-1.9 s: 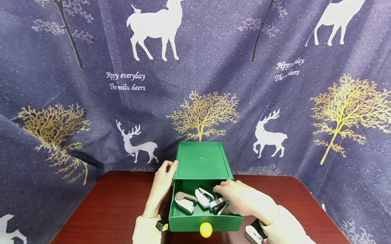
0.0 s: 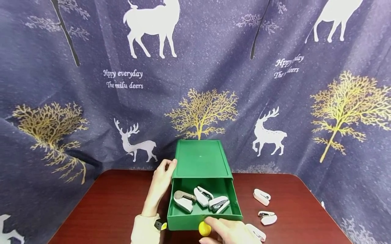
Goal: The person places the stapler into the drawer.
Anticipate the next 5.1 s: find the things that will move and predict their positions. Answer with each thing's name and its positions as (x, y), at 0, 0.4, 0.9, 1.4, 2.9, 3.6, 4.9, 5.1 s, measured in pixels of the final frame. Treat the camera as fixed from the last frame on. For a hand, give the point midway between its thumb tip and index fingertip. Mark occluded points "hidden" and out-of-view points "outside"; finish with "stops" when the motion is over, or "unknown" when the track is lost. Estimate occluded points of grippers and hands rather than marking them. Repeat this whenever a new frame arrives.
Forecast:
green drawer with yellow knob: (204, 209) (204, 210) (204, 203) (202, 194) (202, 186) stops
right hand: (201, 236) (201, 234) (200, 223) (200, 207) (201, 192) (203, 194) (199, 207) (198, 207)

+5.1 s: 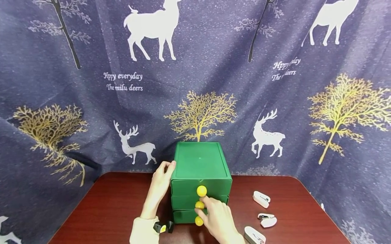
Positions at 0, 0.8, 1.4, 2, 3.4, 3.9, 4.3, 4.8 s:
green drawer with yellow knob: (198, 203) (201, 208) (201, 213) (201, 216) (203, 222) stops
right hand: (197, 208) (199, 220) (200, 231) (200, 237) (234, 220) (251, 201) (259, 204) (260, 196)

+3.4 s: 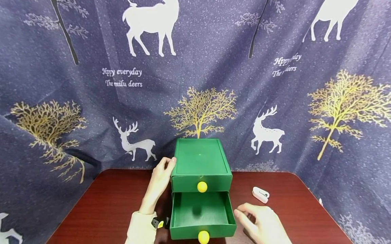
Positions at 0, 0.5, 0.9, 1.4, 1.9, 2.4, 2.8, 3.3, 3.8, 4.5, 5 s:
white mini stapler: (261, 195) (261, 195) (261, 195) (261, 195) (261, 195) (260, 194) (261, 194) (263, 193) (257, 188) (250, 193) (236, 202)
right hand: (234, 216) (251, 197) (259, 200) (260, 192) (260, 191) (261, 196) (263, 198) (263, 197) (257, 192) (252, 197) (239, 207)

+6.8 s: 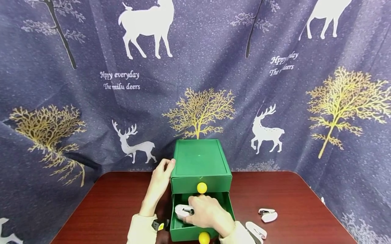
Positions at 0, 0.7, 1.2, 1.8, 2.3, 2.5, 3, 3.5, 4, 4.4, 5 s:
white mini stapler: (268, 216) (268, 216) (268, 216) (268, 216) (268, 216) (268, 216) (268, 216) (264, 214) (264, 213) (264, 212) (263, 202)
right hand: (187, 217) (184, 219) (189, 210) (224, 204) (253, 199) (260, 201) (264, 208) (263, 213) (267, 219) (268, 219) (265, 210)

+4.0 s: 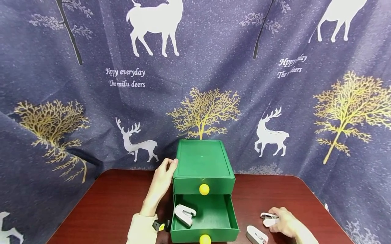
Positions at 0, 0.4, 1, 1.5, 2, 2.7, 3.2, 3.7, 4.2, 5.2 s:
white mini stapler: (269, 219) (269, 218) (269, 208) (266, 201) (257, 200) (229, 204) (210, 210) (205, 208) stops
right hand: (270, 224) (270, 224) (267, 214) (264, 205) (254, 205) (226, 209) (211, 218) (206, 215) (206, 215) (202, 217)

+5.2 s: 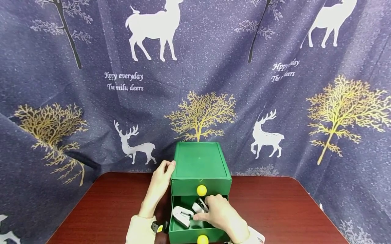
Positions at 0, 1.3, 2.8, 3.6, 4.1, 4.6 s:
white mini stapler: (258, 236) (258, 236) hidden (256, 213) (231, 204) (219, 204)
right hand: (200, 217) (238, 228) unknown

